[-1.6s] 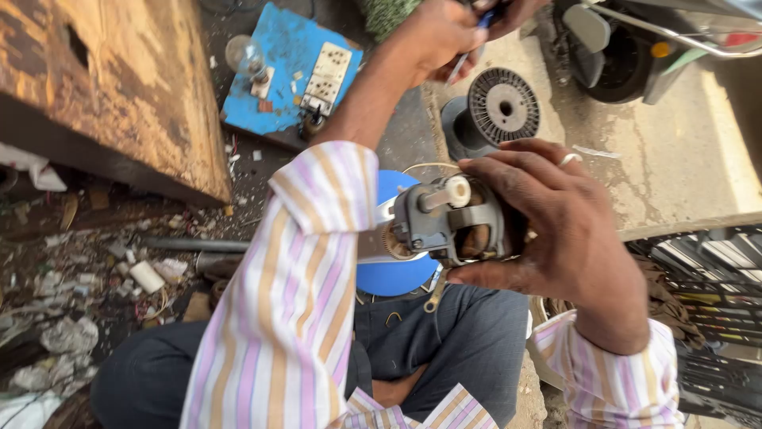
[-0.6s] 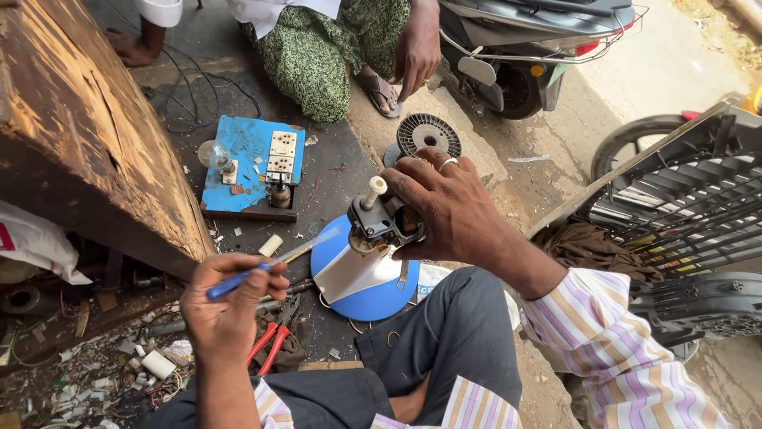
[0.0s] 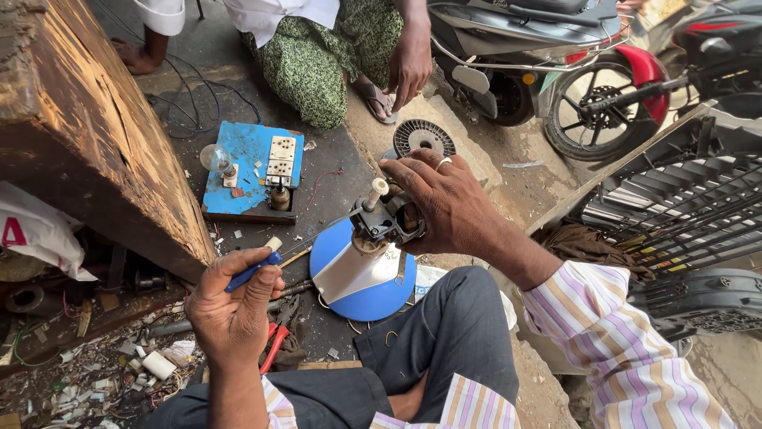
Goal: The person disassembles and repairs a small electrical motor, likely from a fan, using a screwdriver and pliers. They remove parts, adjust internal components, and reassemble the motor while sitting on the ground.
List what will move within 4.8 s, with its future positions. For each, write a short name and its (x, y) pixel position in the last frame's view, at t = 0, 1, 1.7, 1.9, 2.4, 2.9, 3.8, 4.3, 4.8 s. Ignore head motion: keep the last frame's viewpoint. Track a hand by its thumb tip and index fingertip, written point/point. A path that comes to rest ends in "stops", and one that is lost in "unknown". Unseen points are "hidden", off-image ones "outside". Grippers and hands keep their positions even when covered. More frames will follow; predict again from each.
blue-handled screwdriver: (269, 261) (309, 208) (317, 206) (321, 208) (315, 210) (312, 209) (315, 213) (325, 190) (315, 198)
fan motor on blue and white stand: (388, 220) (384, 222) (385, 221) (383, 220) (383, 219) (382, 220) (377, 219) stops
left hand: (273, 271)/(263, 253) (304, 206)/(298, 206) (310, 209)/(301, 206) (314, 212)/(306, 209) (309, 212)/(300, 212) (303, 212)/(297, 212) (311, 216)/(303, 208) (340, 217)/(334, 209) (300, 207)/(298, 200)
right hand: (400, 248)/(385, 162) (400, 247)/(377, 176) (400, 248)/(378, 175) (398, 247)/(377, 175) (399, 247)/(378, 172) (397, 244)/(376, 175) (391, 240)/(371, 170) (393, 235)/(389, 155) (398, 238)/(381, 157)

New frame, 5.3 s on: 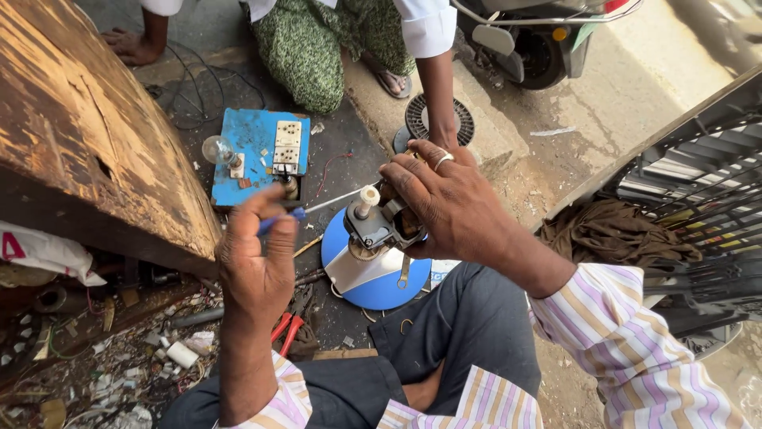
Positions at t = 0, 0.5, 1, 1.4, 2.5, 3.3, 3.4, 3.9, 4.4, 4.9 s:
blue-handled screwdriver: (307, 211) (314, 224) (313, 215) (314, 219) (315, 219) (309, 215) (311, 222) (308, 218) (296, 213) (252, 224)
left hand: (286, 219)/(278, 196) (310, 225)/(307, 215) (300, 226)/(299, 215) (302, 225)/(298, 212) (307, 221)/(306, 218) (300, 227)/(290, 205) (306, 220)/(302, 216) (298, 237)/(299, 218) (297, 239)/(279, 199) (238, 233)/(240, 228)
right hand: (411, 248)/(386, 166) (404, 250)/(384, 170) (404, 250)/(382, 172) (404, 252)/(380, 173) (405, 250)/(380, 172) (399, 249)/(377, 172) (398, 250)/(376, 173) (398, 245)/(373, 171) (393, 234)/(370, 167) (391, 234)/(368, 174)

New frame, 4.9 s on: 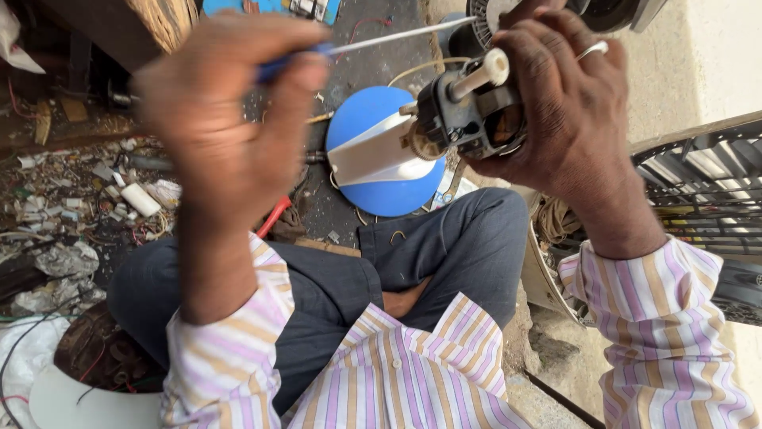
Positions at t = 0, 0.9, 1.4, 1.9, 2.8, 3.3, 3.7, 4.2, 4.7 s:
blue-handled screwdriver: (348, 48) (368, 163) (374, 164) (379, 165) (375, 165) (378, 165) (374, 160) (372, 154) (378, 163)
left hand: (323, 54)/(325, 46) (361, 175)/(349, 163) (365, 173)/(355, 164) (375, 187)/(364, 164) (370, 181)/(353, 152) (363, 192)/(356, 164) (358, 182)/(346, 156) (359, 169)/(352, 150) (360, 180)/(363, 162)
right hand: (470, 138)/(506, 39) (478, 142)/(494, 78) (474, 142)/(488, 81) (478, 140)/(489, 83) (475, 139)/(487, 88) (474, 140)/(486, 93) (476, 138)/(489, 95) (474, 138)/(485, 97) (467, 131)/(483, 83)

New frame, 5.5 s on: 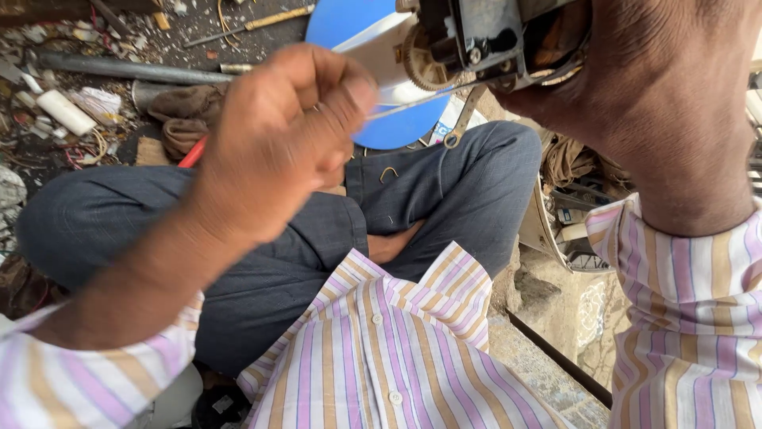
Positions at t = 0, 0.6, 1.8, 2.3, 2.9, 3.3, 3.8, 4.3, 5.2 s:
blue-handled screwdriver: (383, 113) (422, 101) (407, 100) (416, 105) (377, 133) (391, 101) (419, 110) (375, 124) (414, 107)
fan motor on blue and white stand: (500, 43) (506, 40) (500, 50) (488, 36) (478, 47) (479, 39) (492, 41) (484, 40) (502, 30)
left hand: (406, 108)/(399, 113) (403, 116)/(377, 113) (369, 128)/(363, 130) (390, 122)/(380, 116) (365, 141)/(362, 128) (375, 122)/(373, 108) (397, 145)/(379, 148) (378, 113)/(376, 102) (393, 102)/(386, 94)
right hand: (519, 89)/(565, 32) (518, 87)/(567, 21) (512, 81)/(558, 11) (518, 86)/(558, 22) (518, 91)/(552, 7) (510, 91)/(543, 2) (520, 86)/(556, 18) (518, 82)/(556, 29) (523, 87)/outside

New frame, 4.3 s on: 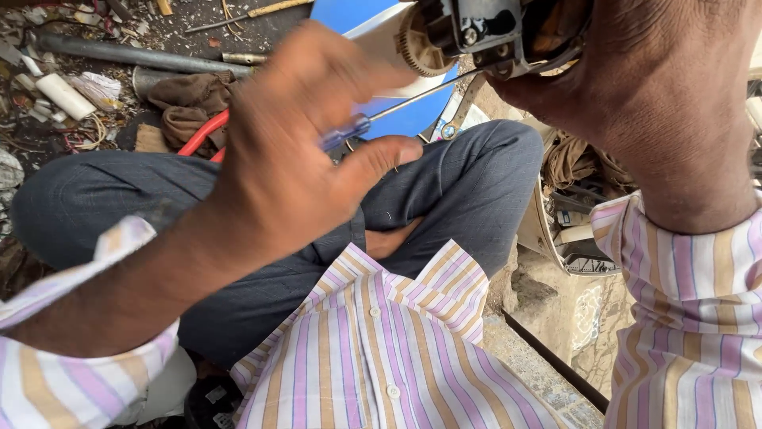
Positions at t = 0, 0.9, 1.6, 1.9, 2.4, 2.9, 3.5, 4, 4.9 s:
blue-handled screwdriver: (383, 113) (424, 98) (401, 87) (386, 86) (394, 86) (390, 102) (406, 111) (422, 131) (417, 124)
fan motor on blue and white stand: (498, 33) (517, 24) (497, 13) (500, 12) (503, 7) (494, 19) (494, 29) (496, 40) (496, 40)
left hand: (387, 103)/(386, 91) (404, 92)/(397, 84) (375, 109)/(355, 123) (401, 82)/(396, 80) (369, 97)/(363, 117) (398, 103)/(388, 116) (392, 107)/(380, 115) (422, 142)/(414, 127) (420, 132)/(409, 108)
right hand: (530, 79)/(573, 25) (535, 84)/outside (537, 80)/outside (536, 73)/outside (538, 71)/outside (523, 76)/outside (496, 77)/outside (510, 70)/outside (505, 79)/outside

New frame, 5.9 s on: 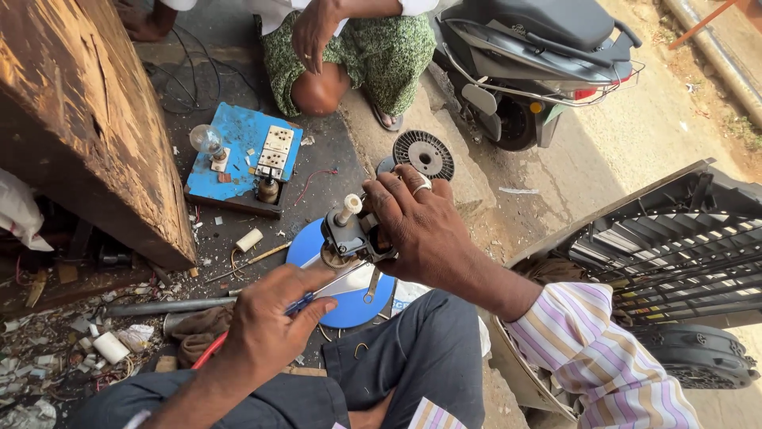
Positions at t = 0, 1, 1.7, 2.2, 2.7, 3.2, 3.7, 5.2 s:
blue-handled screwdriver: (316, 293) (338, 272) (334, 273) (322, 282) (340, 268) (346, 266) (341, 269) (308, 202)
fan motor on blue and white stand: (357, 235) (362, 233) (364, 230) (364, 230) (361, 228) (366, 223) (363, 229) (372, 209)
left hand: (320, 288)/(322, 273) (330, 291)/(324, 277) (339, 278)/(331, 275) (328, 284)/(329, 268) (332, 291)/(328, 271) (330, 292)/(332, 269) (327, 285)/(331, 277) (341, 237)/(313, 211)
right hand: (380, 255)/(369, 178) (387, 261)/(372, 179) (384, 258)/(374, 176) (381, 254)/(373, 176) (378, 248)/(373, 174) (380, 248)/(375, 176) (381, 249)/(375, 179) (458, 150)/(436, 138)

